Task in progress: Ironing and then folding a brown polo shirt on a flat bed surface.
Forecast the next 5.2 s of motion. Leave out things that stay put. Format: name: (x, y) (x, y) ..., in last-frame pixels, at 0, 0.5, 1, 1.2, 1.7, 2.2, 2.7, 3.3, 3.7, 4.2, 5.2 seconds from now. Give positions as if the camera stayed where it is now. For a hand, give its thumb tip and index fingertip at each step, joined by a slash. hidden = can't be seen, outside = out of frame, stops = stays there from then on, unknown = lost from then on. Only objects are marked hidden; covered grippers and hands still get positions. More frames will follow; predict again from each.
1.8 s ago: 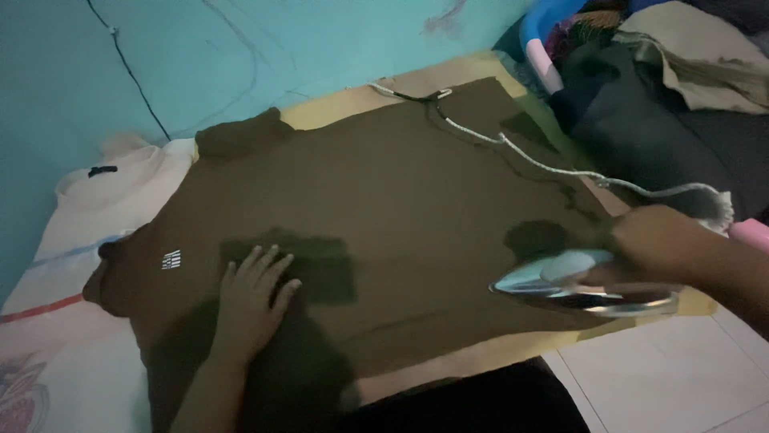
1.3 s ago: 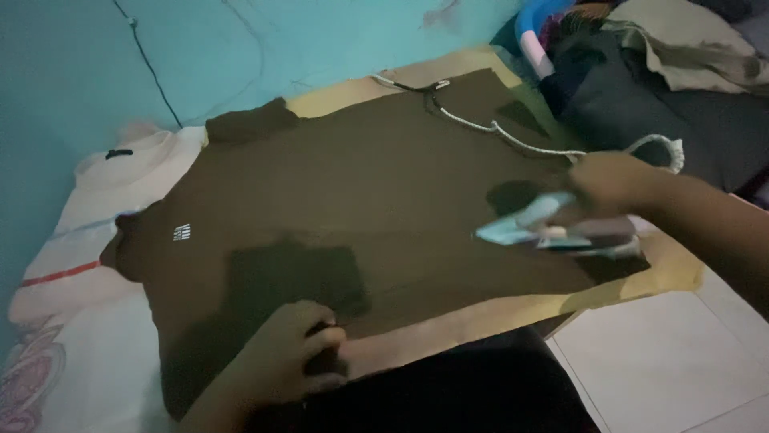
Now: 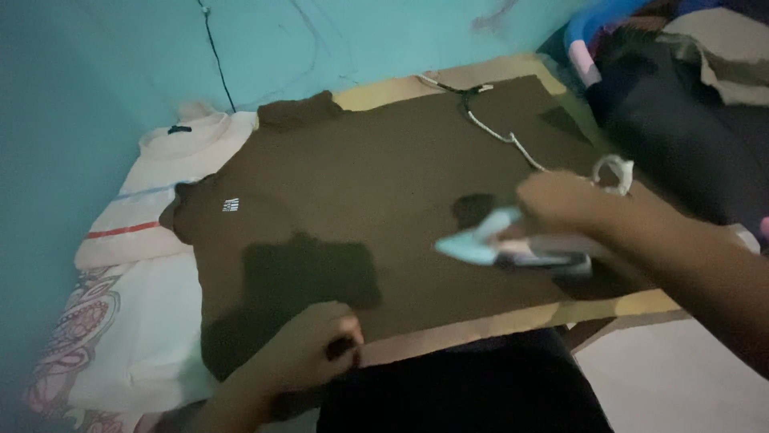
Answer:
light blue and white iron: (514, 244) (476, 231) (617, 225) (522, 262) (390, 198) (362, 227) (322, 228) (312, 232) (330, 269) (270, 270) (379, 298)
brown polo shirt: (402, 216) (395, 217) (398, 221) (400, 224) (401, 238) (399, 233) (399, 229) (395, 229) (399, 227) stops
left hand: (355, 356)/(352, 345) (349, 357)/(348, 345) (327, 308)/(325, 308) (226, 252)/(211, 246) (190, 271)/(181, 276) (186, 275)/(182, 281) (185, 272)/(180, 277) (182, 272)/(178, 277) (180, 270)/(182, 272) (158, 275)/(162, 278) (240, 241)/(228, 230)
right hand: (500, 243)/(539, 221) (450, 212)/(454, 185) (593, 205)/(604, 188) (518, 255)/(530, 237) (368, 198)/(373, 171) (339, 229)/(350, 201) (295, 228)/(296, 207) (287, 234)/(286, 211) (311, 270)/(306, 251) (229, 280)/(236, 258) (354, 298)/(359, 276)

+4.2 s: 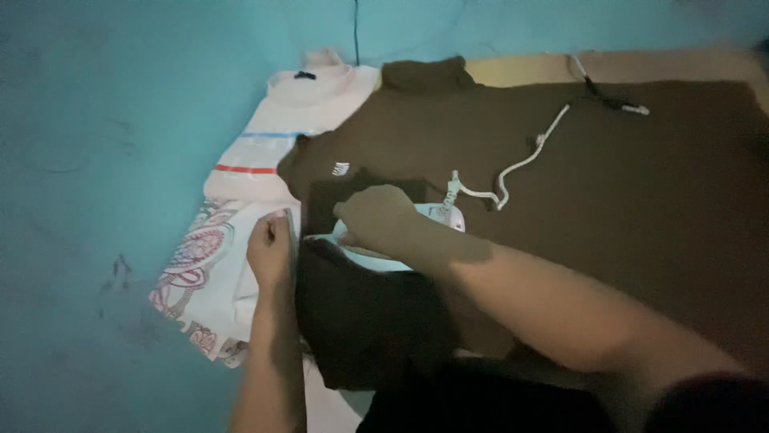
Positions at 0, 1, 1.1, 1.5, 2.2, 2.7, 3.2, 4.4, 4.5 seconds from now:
light blue and white iron: (382, 247) (490, 319) (513, 295) (546, 349) (630, 331) outside (628, 220) (565, 200) (553, 171)
left hand: (281, 216)/(283, 219) (361, 209)/(350, 193) (399, 225)/(382, 199) (415, 239)/(393, 209) (487, 234)/(463, 197) (501, 244)/(468, 208) (494, 249)/(467, 208) (426, 142)/(403, 132) (398, 130)/(378, 117)
right hand: (345, 245)/(354, 224) (467, 310)/(473, 285) (491, 287)/(510, 267) (531, 339)/(566, 329) (633, 326)/(660, 306) outside (643, 196)/(663, 193) (556, 188)/(588, 177) (532, 161)/(542, 142)

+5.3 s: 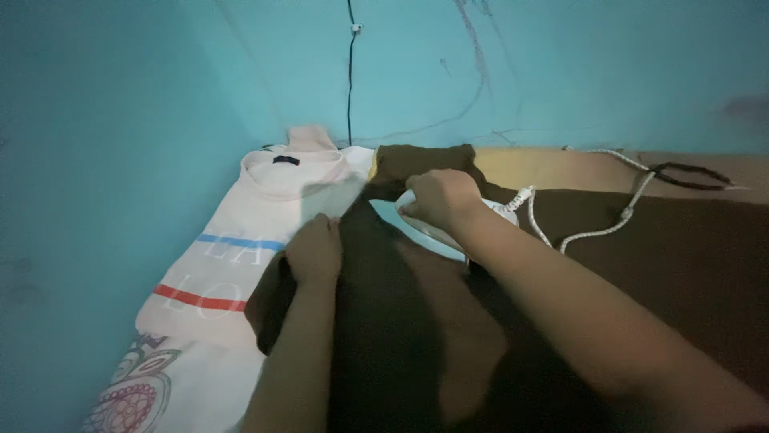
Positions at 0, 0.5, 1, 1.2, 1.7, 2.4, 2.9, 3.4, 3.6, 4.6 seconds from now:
light blue and white iron: (430, 229) (611, 246) outside (752, 165) (619, 131) (600, 141) stops
brown polo shirt: (523, 319) (523, 319) (523, 319) (523, 319) (523, 319) (523, 319) (523, 319) (502, 339) (514, 340) (523, 327)
left hand: (334, 219)/(325, 228) (329, 223)/(320, 231) (333, 226)/(325, 235) (333, 225)/(327, 234) (332, 228)/(325, 238) (329, 260)/(319, 251) (321, 401)/(301, 365) (277, 423)/(241, 397) (268, 426)/(238, 402) outside
right hand: (403, 212)/(416, 194) (589, 224)/(608, 196) (755, 206)/outside outside (645, 135)/(648, 121) (662, 266)/(673, 220) outside outside outside outside

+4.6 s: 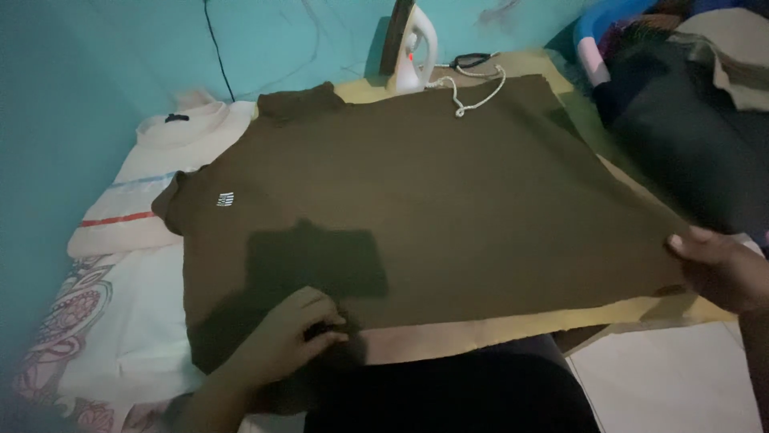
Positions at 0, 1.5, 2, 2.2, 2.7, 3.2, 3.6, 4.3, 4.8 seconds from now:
brown polo shirt: (408, 216) (400, 221) (398, 220) (401, 215) (401, 224) (393, 185) (385, 177) (382, 192) (388, 193)
left hand: (342, 339)/(335, 327) (236, 372)/(177, 345) (212, 385)/(171, 366) (188, 374)/(173, 372) (144, 368)/(136, 364) (169, 185)/(176, 171) (182, 253)/(171, 258) (174, 280)/(158, 277) (330, 267)/(305, 237)

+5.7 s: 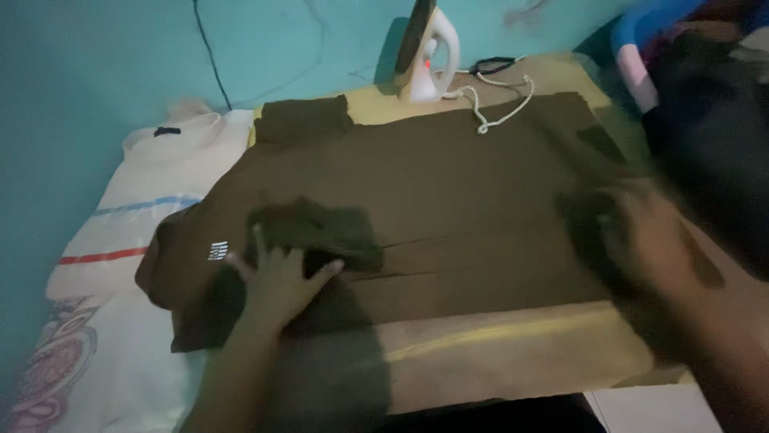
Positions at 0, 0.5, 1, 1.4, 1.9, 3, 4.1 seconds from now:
light blue and white iron: (427, 52) (427, 52) (427, 52) (427, 52) (427, 52) (351, 173) (344, 179)
left hand: (339, 271)/(298, 261) (296, 229)/(262, 207) (238, 222)/(233, 232) (234, 221)/(228, 232) (235, 223)/(227, 232) (246, 213)/(241, 225) (234, 221)/(228, 227)
right hand: (611, 225)/(606, 191) (487, 225)/(493, 189) (351, 214)/(364, 179) (332, 231)/(325, 201) (367, 215)/(381, 175) (330, 165)/(339, 148) (315, 161)/(330, 144)

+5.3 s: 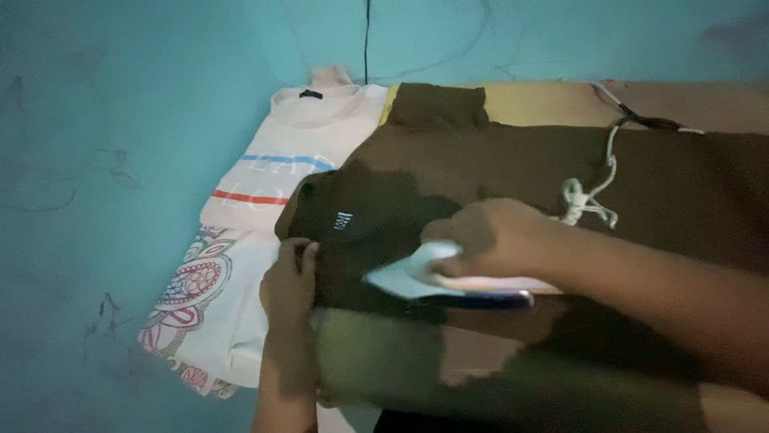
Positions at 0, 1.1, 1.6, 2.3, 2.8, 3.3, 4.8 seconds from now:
light blue and white iron: (454, 279) (570, 337) (607, 325) (625, 328) (598, 318) (715, 342) outside
left hand: (315, 247)/(307, 246) (435, 277)/(417, 236) (472, 274)/(454, 231) (474, 263)/(474, 250) (479, 258)/(478, 245) (488, 259)/(465, 214) (487, 266)/(467, 227)
right hand: (434, 274)/(423, 249) (535, 322)/(539, 290) (594, 312)/(629, 304) (610, 310)/(664, 321) (566, 296)/(574, 268) (684, 317)/(699, 284) outside

